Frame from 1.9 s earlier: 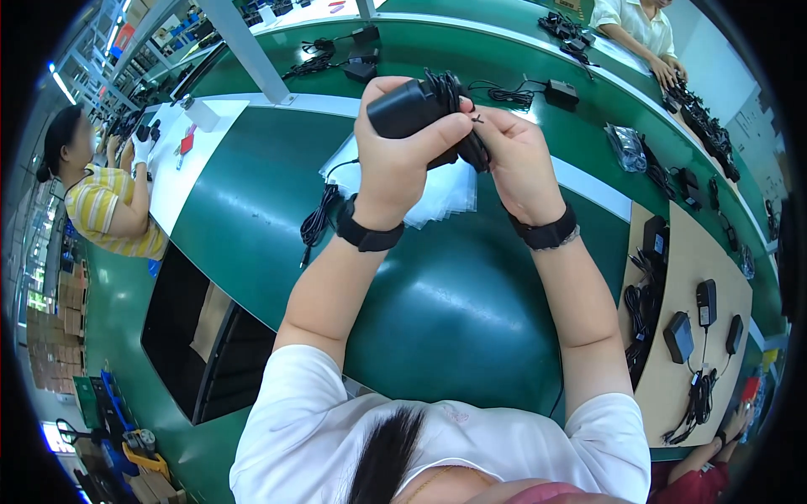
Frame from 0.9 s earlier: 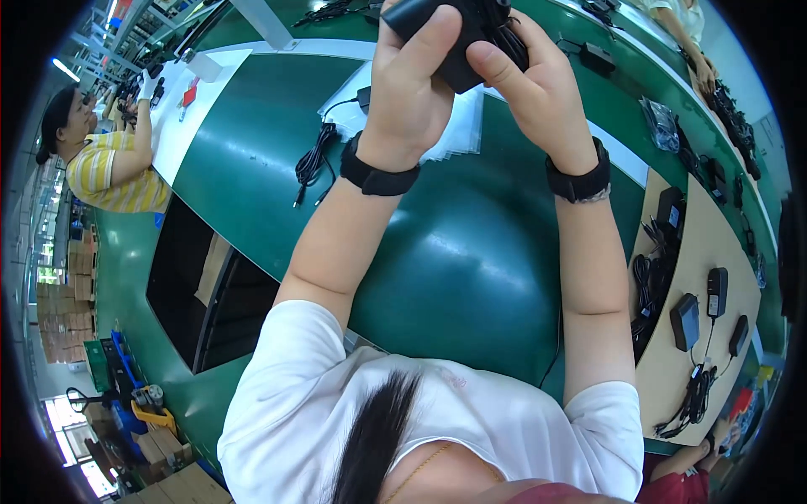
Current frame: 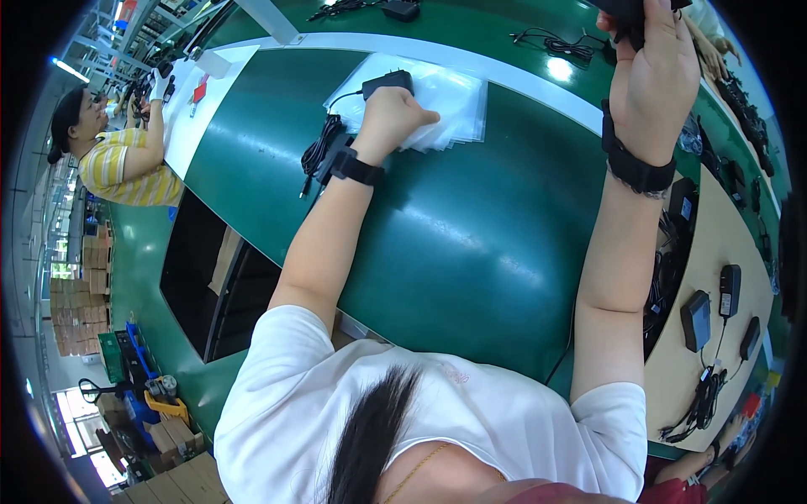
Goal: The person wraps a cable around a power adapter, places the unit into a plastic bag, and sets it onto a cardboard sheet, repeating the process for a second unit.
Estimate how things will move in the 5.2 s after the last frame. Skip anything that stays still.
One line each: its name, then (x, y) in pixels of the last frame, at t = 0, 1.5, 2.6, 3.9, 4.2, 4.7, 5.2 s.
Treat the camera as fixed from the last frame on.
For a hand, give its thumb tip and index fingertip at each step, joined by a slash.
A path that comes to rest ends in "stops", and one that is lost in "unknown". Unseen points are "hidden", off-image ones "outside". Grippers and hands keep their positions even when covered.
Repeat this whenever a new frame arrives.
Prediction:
black power adapter with cable: (630, 15) (415, 84) outside (354, 35) (343, 34) (312, 27) (398, 31)
clear plastic bag: (435, 101) (354, 65) outside (381, 35) (392, 22) outside (430, 5)
left hand: (428, 115)/(417, 119) (440, 66)/(433, 70) (532, 93)/(519, 85) (436, 59)/(440, 38) (415, 49)/(419, 32) (400, 41)/(396, 20) (450, 63)/(419, 20)
right hand: outside (443, 95)/(454, 74) (446, 35)/outside (449, 73)/(450, 34) (505, 28)/(493, 10) (568, 3)/outside (485, 28)/(468, 21)

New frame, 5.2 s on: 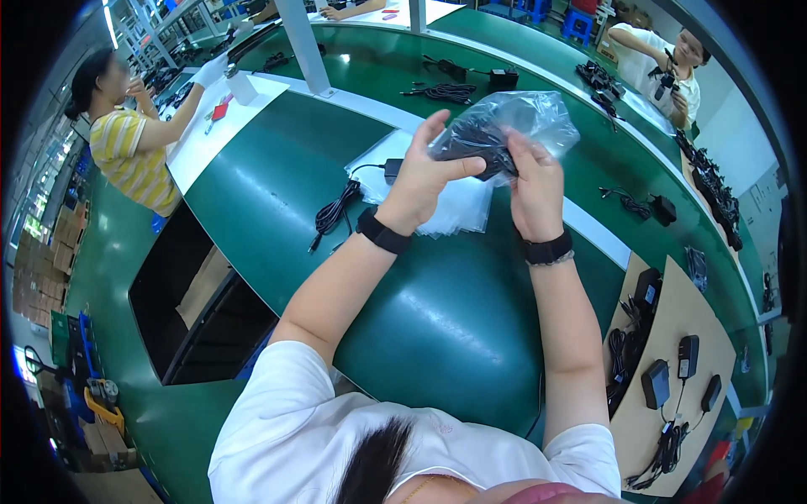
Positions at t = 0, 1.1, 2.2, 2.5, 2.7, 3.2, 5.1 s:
black power adapter with cable: (479, 145) (484, 154) (630, 195) stops
clear plastic bag: (507, 132) (489, 147) (631, 193) stops
black power adapter with cable: (514, 122) (514, 122) (514, 122) (514, 122) (531, 128) (607, 73) (750, 389)
left hand: (483, 164)/(462, 117) (452, 127)/(463, 134) (322, 86)/(319, 59) (285, 91)/(289, 59) (268, 102)/(273, 63) (280, 97)/(292, 67) (742, 376)/(742, 332)
right hand: (515, 137)/(501, 127) (504, 135)/(487, 139) (542, 161)/(548, 134) (551, 129)/(549, 109) (572, 137)/(566, 120) (625, 88)/(636, 74) (748, 354)/(749, 345)

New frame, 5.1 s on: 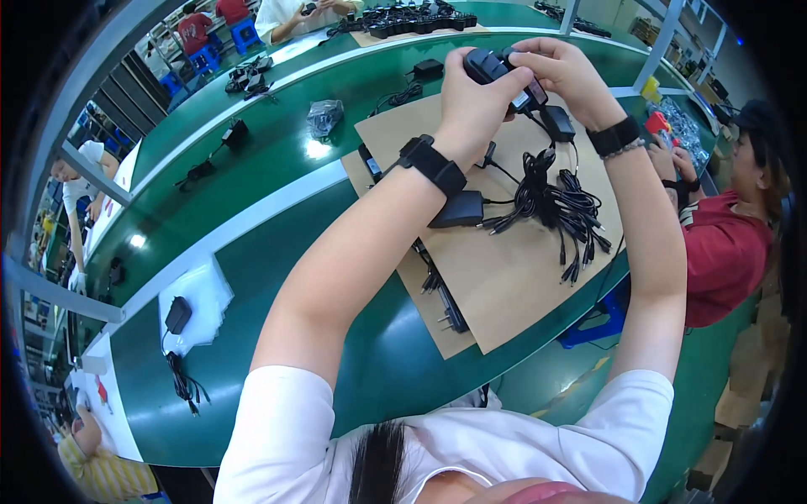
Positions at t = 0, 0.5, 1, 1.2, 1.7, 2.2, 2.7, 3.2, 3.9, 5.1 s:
black power adapter with cable: (502, 76) (559, 36) (572, 94) (553, 94) (547, 94) stops
black power adapter with cable: (557, 123) (557, 123) (557, 123) (557, 123) (556, 124) (542, 96) (585, 107) (575, 104) (567, 97) (554, 99)
black power adapter with cable: (485, 154) (485, 154) (485, 154) (485, 154) (485, 154) (480, 149) (499, 133) (486, 137) (526, 115) (530, 98)
left hand: (534, 78)/(486, 59) (560, 22)/outside (444, 64)/(403, 36) (399, 80)/(365, 56) (438, 128)/(434, 91) (463, 164)/(481, 133) (481, 137)/(492, 118) (473, 148)/(484, 124) (525, 102)/(518, 106) (527, 181)/(516, 136)
right hand: (514, 58)/(512, 54) (537, 58)/outside (575, 108)/(587, 92) (552, 108)/(573, 89) (555, 122)/(561, 103) (551, 106)/(546, 92) (586, 90)/(602, 89) (575, 106)/(576, 105) (566, 85)/(570, 81) (554, 82)/(559, 71)

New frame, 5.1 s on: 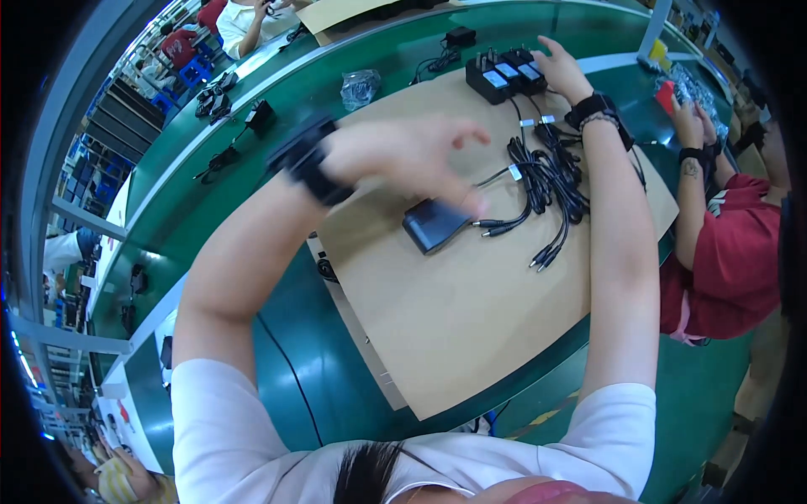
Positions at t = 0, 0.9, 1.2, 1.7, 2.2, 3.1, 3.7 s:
black power adapter with cable: (435, 222) (464, 102) (474, 86) stops
black power adapter with cable: (260, 117) (260, 117) (260, 117) (260, 117) (260, 117) (260, 117) (109, 180)
left hand: (482, 201)/(474, 133) (458, 71)/(446, 87) (465, 51)/(456, 51) (451, 54)/(432, 51) (235, 226)/(216, 185) (266, 355)/(260, 343) (138, 315)/(171, 286)
right hand: (532, 50)/(538, 35) (529, 58)/(534, 42) (526, 57)/(530, 40) (535, 49)/(539, 29) (548, 39)/(548, 30) (260, 133)/(265, 101) (94, 219)/(108, 213)

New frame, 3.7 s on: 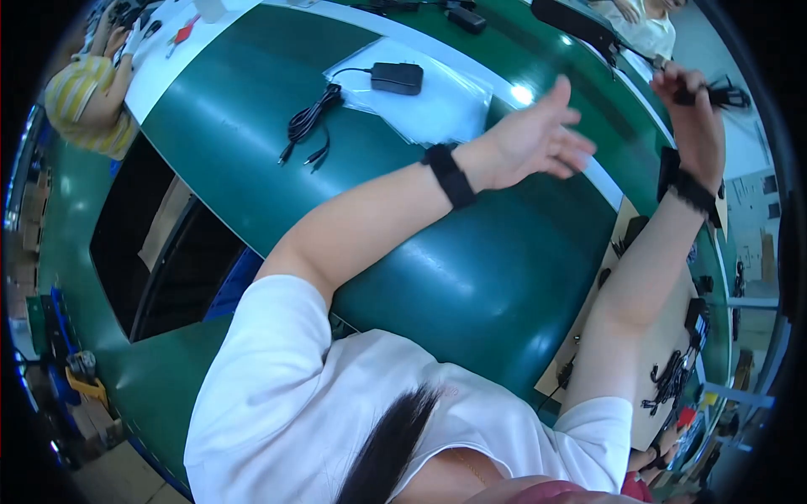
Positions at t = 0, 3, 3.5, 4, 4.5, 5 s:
black power adapter with cable: (700, 94) outside outside outside outside (511, 49)
left hand: (569, 97)/(578, 130) outside outside outside outside (565, 41)/outside

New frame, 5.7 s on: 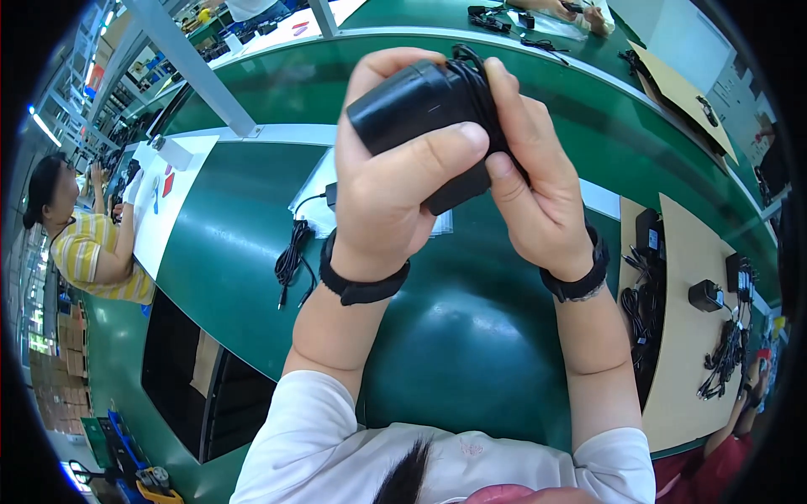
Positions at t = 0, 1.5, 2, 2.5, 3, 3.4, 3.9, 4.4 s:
black power adapter with cable: (426, 129) (376, 135) (418, 128) (418, 124) (402, 156) (397, 170) (558, 185) (584, 147)
left hand: (472, 132)/(442, 60) (343, 108)/(342, 80) unknown
right hand: (484, 167)/(488, 72) (472, 119)/(457, 133) (466, 111)/(450, 124) (405, 191)/(412, 150) (398, 289)/(435, 155) (438, 287)/(487, 171) (533, 262)/(588, 170) (553, 234)/(600, 150)

